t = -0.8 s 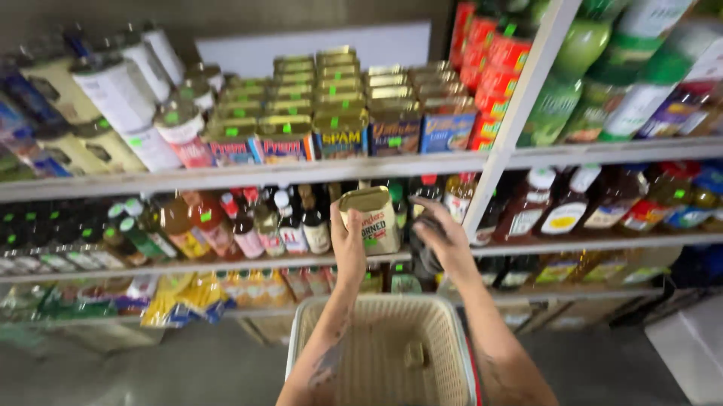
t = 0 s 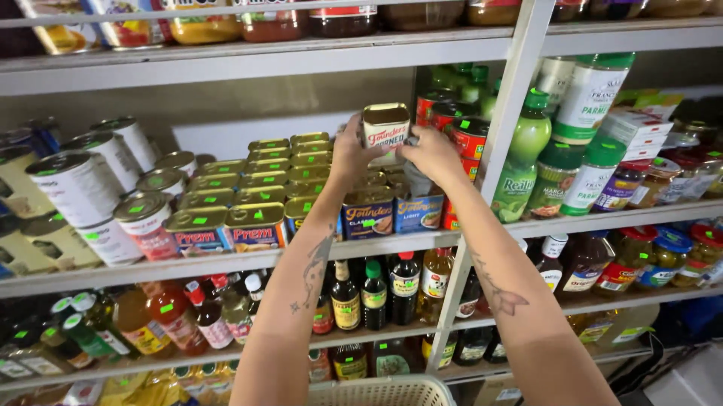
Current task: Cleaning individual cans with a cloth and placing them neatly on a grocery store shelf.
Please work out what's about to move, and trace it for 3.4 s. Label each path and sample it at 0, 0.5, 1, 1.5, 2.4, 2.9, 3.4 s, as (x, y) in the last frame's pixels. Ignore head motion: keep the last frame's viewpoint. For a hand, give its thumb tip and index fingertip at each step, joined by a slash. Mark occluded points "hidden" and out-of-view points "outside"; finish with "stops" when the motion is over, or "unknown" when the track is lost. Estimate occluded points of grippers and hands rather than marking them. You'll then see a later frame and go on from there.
Founders corned beef can: (386, 132) (398, 137) (400, 132) (402, 133) (395, 152) hidden hidden
grey cleaning cloth: (417, 179) (425, 198) (425, 200) (427, 203) (463, 302) outside (455, 401)
left hand: (393, 148)/(371, 115) (405, 152)/(387, 125) (403, 147)/(387, 123) (407, 147)/(388, 119) (389, 225)/(390, 195) outside outside
right hand: (397, 153)/(406, 140) (414, 167)/(412, 117) (410, 166)/(410, 132) (411, 165)/(414, 139) (434, 280)/(437, 272) outside outside/(437, 395)

